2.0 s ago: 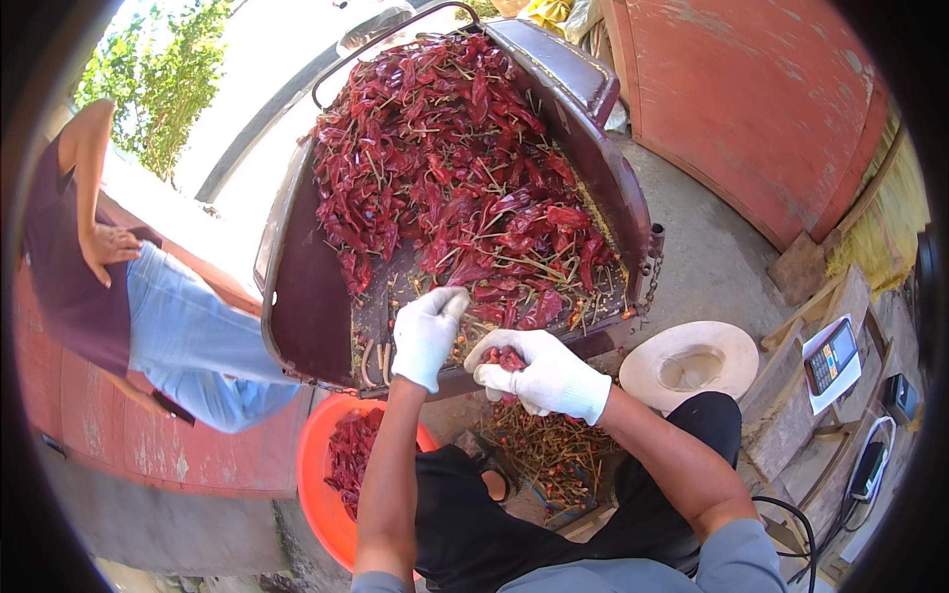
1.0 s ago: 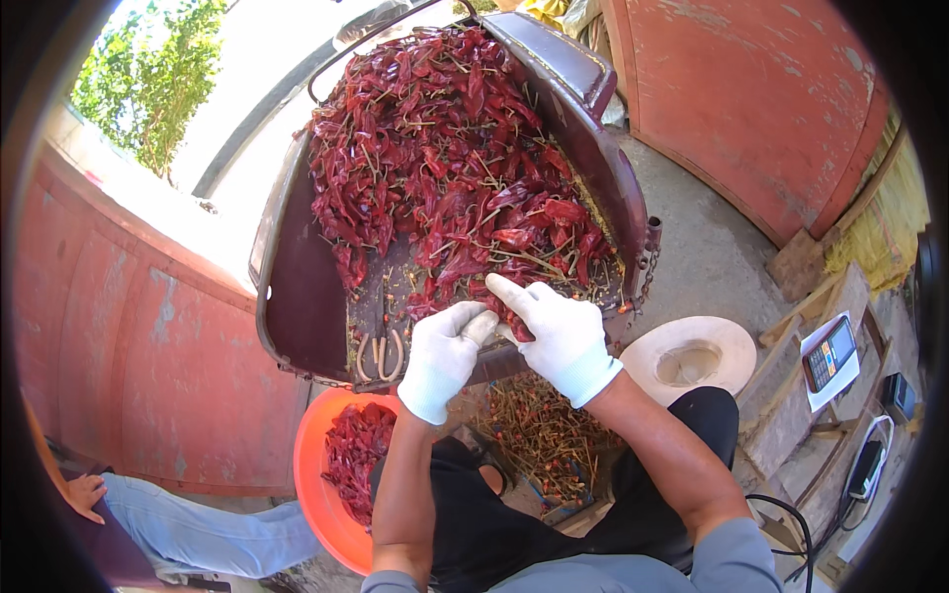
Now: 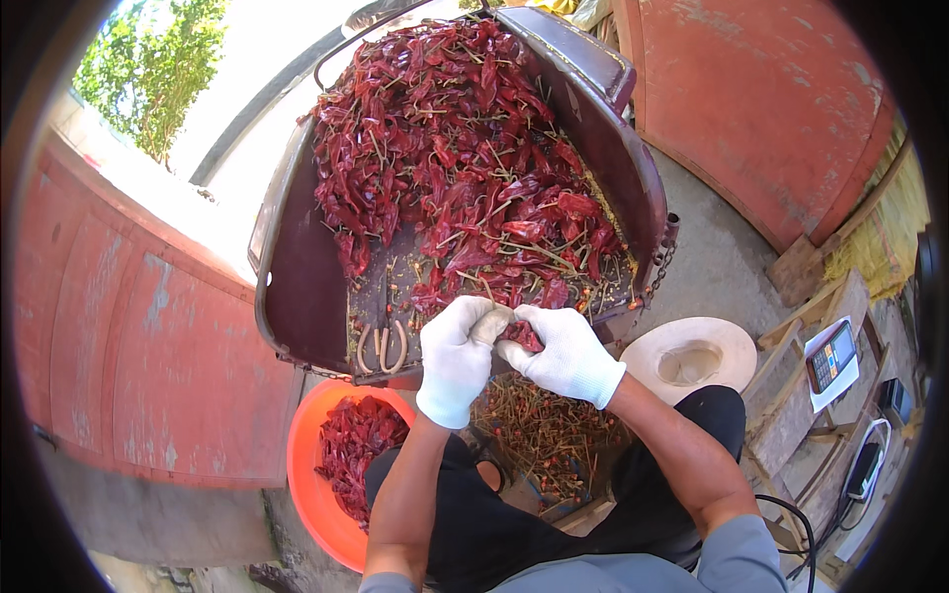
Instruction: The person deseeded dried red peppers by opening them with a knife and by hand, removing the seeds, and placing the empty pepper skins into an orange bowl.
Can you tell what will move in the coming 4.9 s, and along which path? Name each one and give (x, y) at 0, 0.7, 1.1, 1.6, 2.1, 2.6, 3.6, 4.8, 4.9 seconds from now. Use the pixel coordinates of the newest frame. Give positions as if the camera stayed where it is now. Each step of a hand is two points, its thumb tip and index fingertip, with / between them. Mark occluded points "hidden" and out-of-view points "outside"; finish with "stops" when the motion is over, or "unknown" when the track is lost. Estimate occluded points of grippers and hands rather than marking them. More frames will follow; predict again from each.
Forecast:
metal scissors with loop handles: (383, 334) (383, 334) (383, 334) (383, 334) (391, 324) (391, 339) (397, 317) (475, 359) (476, 357)
handful of dried red peppers: (520, 335) (522, 326) (518, 350) (515, 351) (535, 317) (549, 299) stops
left hand: (502, 317)/(501, 312) (477, 305)/(491, 296) (498, 317)/(502, 313) (492, 334)/(492, 327) (394, 336)/(381, 324) (396, 359)/(371, 338) (437, 340)/(413, 286) (473, 368)/(475, 336) (473, 369)/(475, 337)
right hand: (499, 348)/(509, 326) (500, 340)/(502, 327) (508, 352)/(507, 336) (534, 350)/(524, 344) (512, 323)/(505, 300) (526, 303)/(526, 283) (526, 303)/(521, 284) (531, 302)/(530, 282) (532, 304)/(531, 286)

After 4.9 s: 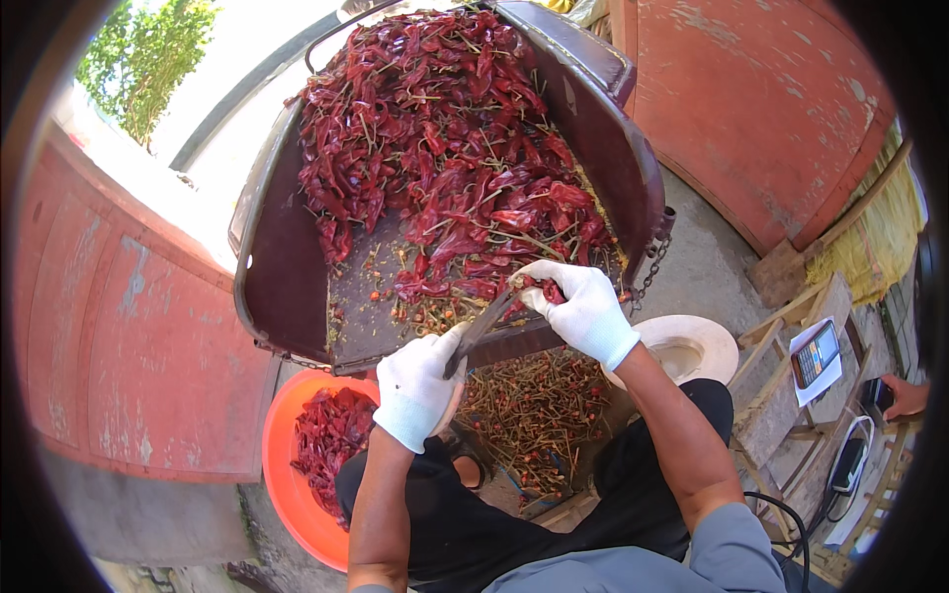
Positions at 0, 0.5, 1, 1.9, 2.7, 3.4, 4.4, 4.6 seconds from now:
metal scissors with loop handles: (464, 347) (455, 359) (461, 353) (472, 336) (441, 359) (367, 310) stops
handful of dried red peppers: (546, 291) (544, 310) (540, 318) (522, 325) (527, 312) (552, 291) (528, 301) (519, 314)
left hand: (460, 360)/(463, 327) (461, 372)/(464, 348) (458, 367)/(460, 338) (470, 359)/(472, 302) (469, 336)/(455, 322) (431, 296)/(434, 282) (489, 324)/(485, 306) (491, 322)/(482, 304)
right hand: (522, 294)/(520, 275) (522, 316)/(519, 300) (512, 316)/(507, 323) (504, 337)/(498, 312) (504, 316)/(509, 302) (520, 292)/(517, 292) (499, 313)/(510, 279) (499, 323)/(503, 294)

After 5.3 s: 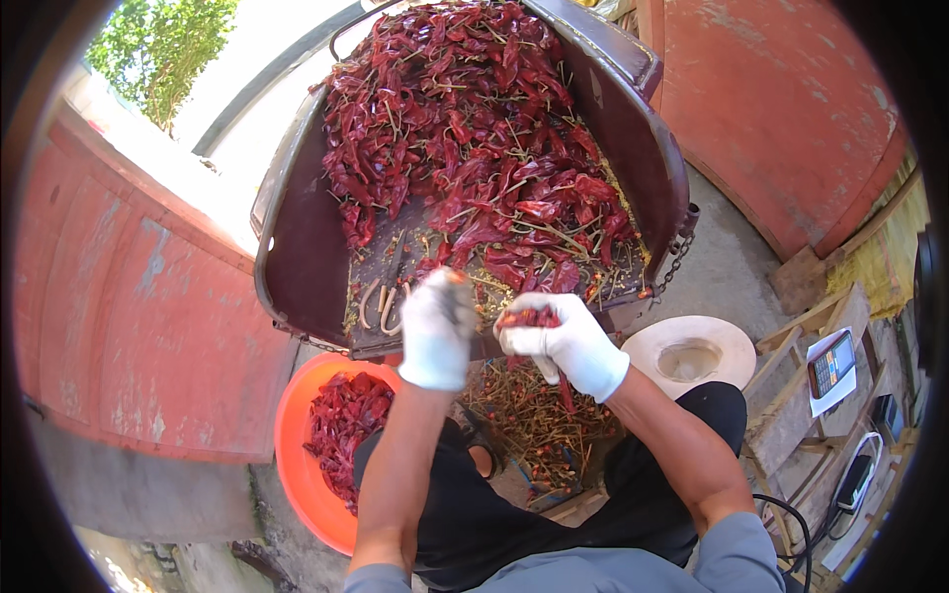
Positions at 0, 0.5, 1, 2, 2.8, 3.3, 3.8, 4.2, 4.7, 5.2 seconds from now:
handful of dried red peppers: (531, 319) (524, 335) (520, 331) (493, 300) (485, 278) (475, 277) (490, 286) (489, 282) (493, 289) (496, 281)
left hand: (430, 267)/(446, 281) (437, 278)/(424, 274) (437, 266)/(420, 267) (409, 277)/(407, 268) (469, 295)/(472, 282) (462, 283)/(467, 273) (476, 292)/(482, 275) (465, 284)/(465, 274) (476, 281)/(478, 268) (483, 287)/(483, 275)
right hand: (502, 347)/(498, 338) (499, 359)/(506, 342) (494, 354)/(504, 339) (488, 332)/(488, 296) (490, 312)/(493, 273) (491, 314)/(496, 267) (493, 312)/(498, 285) (486, 318)/(490, 279) (487, 333)/(486, 279) (486, 312)/(494, 273)

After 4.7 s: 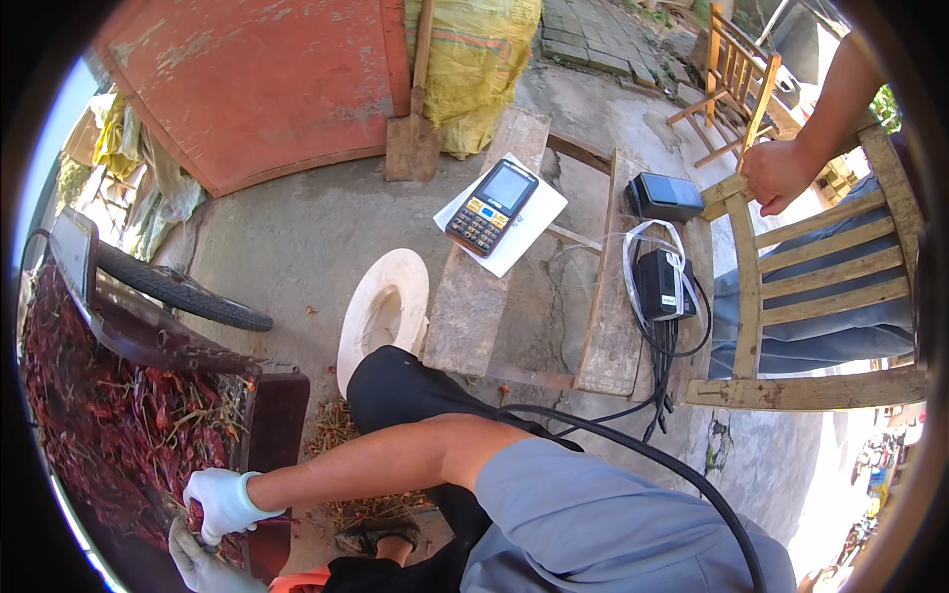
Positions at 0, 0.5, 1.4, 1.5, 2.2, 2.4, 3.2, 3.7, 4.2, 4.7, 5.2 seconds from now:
handful of dried red peppers: (196, 514) (193, 506) (208, 505) (209, 509) (179, 453) (182, 443) (197, 465) (194, 474) (203, 483) (222, 507) (213, 500)
dried red pepper: hidden hidden hidden hidden (151, 501) (160, 484) (138, 513) (162, 526) (176, 523) hidden hidden
left hand: (180, 532)/(176, 517) (188, 526)/(184, 515) (187, 518)/(192, 512) (186, 519)/(191, 513) (196, 521)/(198, 519) (181, 493)/(169, 489) (158, 521)/(155, 521) (224, 514)/(216, 513) (221, 530)/(212, 526) (205, 521)/(207, 521) (194, 542)/(176, 531)
right hand: (224, 541)/(195, 504) (214, 526)/(193, 495) (217, 529)/(201, 505) (218, 531)/(199, 506) (176, 481)/(174, 468) (175, 471)/(174, 457) (188, 486)/(190, 478) (182, 496)/(184, 475) (210, 506)/(192, 478) (227, 518)/(206, 502) (201, 516)/(204, 494)

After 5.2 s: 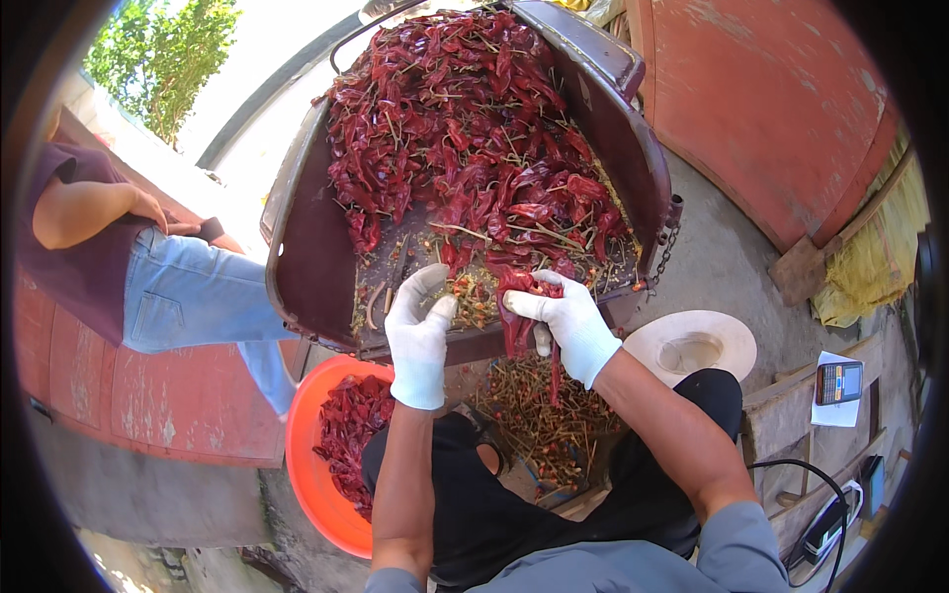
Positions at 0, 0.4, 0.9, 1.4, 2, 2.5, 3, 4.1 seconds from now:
handful of dried red peppers: (526, 301) (522, 309) (431, 324) hidden hidden hidden hidden hidden
handful of dried red peppers: hidden hidden hidden hidden (512, 261) (517, 290) (506, 306) (574, 275)
left hand: (454, 295)/(443, 268) (541, 335)/(492, 278) (428, 345)/(407, 313) (425, 326)/(423, 312) (501, 269)/(495, 265) (511, 309)/(508, 301) (506, 308)/(495, 298) (473, 279)/(482, 266)
right hand: (508, 297)/(514, 287) (521, 277)/(504, 283) (453, 362)/(450, 327) (478, 450)/(475, 452) (491, 388)/(498, 399) (503, 286)/(511, 271) (516, 316)/(507, 286) (564, 246)/(549, 242)

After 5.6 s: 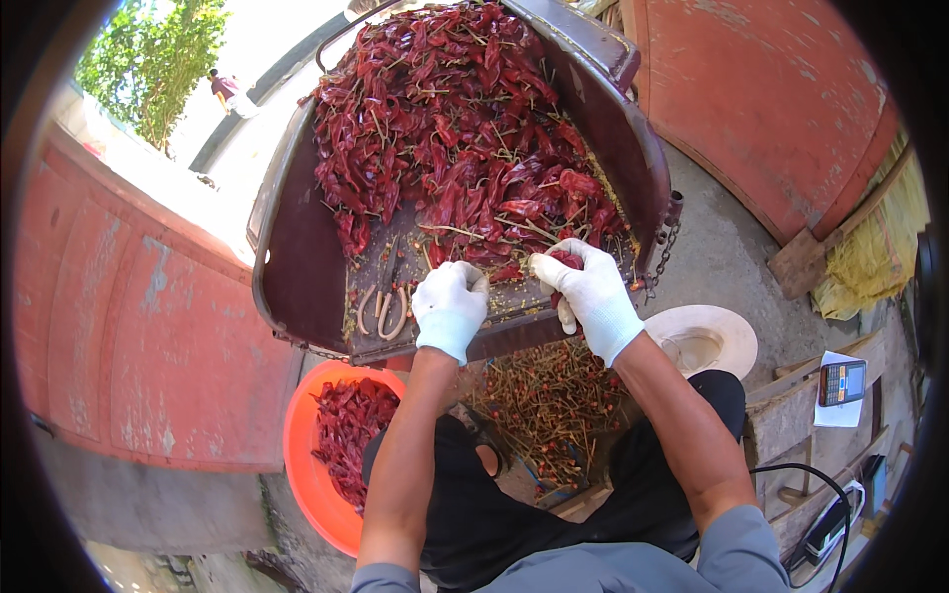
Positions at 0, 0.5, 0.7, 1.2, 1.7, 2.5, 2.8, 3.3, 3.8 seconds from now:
handful of dried red peppers: (565, 267) (569, 268) (562, 273) (561, 265) (569, 254) (545, 272) (505, 312) (522, 304) (523, 300)
dried red pepper: hidden hidden hidden (440, 252) (440, 252) (446, 267) (484, 310) (494, 311) (507, 304)
left hand: (482, 280)/(473, 280) (501, 275)/(494, 270) (490, 268)/(485, 265) (446, 301)/(454, 280) (443, 276)/(452, 264) (440, 271)/(443, 271) (464, 291)/(472, 294) (476, 305)/(479, 287) (487, 306)/(480, 282)
right hand: (534, 256)/(538, 265) (544, 254)/(539, 261) (535, 254)/(529, 259) (538, 249)/(534, 250) (552, 249)/(543, 241) (520, 282)/(524, 258) (497, 325)/(477, 283) (500, 313)/(504, 289) (509, 305)/(506, 283)

